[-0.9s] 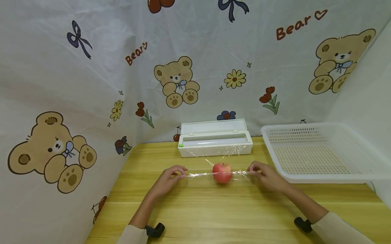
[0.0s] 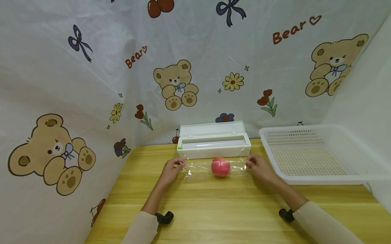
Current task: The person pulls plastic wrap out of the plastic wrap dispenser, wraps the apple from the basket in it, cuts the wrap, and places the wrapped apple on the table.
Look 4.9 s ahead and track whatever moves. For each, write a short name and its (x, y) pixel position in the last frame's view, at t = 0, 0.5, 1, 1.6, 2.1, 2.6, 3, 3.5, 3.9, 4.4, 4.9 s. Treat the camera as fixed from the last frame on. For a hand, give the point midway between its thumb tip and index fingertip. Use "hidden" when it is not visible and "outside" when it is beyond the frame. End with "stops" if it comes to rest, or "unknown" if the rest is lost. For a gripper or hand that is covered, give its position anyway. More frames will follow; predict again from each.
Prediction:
clear plastic wrap sheet: (206, 167) (207, 167) (207, 167) (211, 167) (220, 165) (220, 165) (221, 165) (218, 164) stops
left hand: (187, 164) (189, 163) (186, 161) (212, 166) (223, 170) (224, 168) (227, 175) (224, 169) (225, 167) stops
right hand: (250, 163) (249, 160) (246, 161) (246, 161) (246, 161) (246, 161) (246, 161) (246, 158) (243, 152) (234, 158) (231, 160)

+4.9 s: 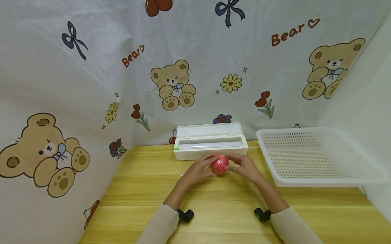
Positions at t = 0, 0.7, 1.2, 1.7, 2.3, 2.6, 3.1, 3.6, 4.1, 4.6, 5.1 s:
clear plastic wrap sheet: (214, 163) (214, 163) (214, 162) (213, 162) (213, 161) (213, 160) (212, 161) (211, 160) (211, 159) stops
right hand: (228, 162) (226, 163) (225, 163) (223, 165) (223, 164) (223, 164) (222, 164) (222, 166) stops

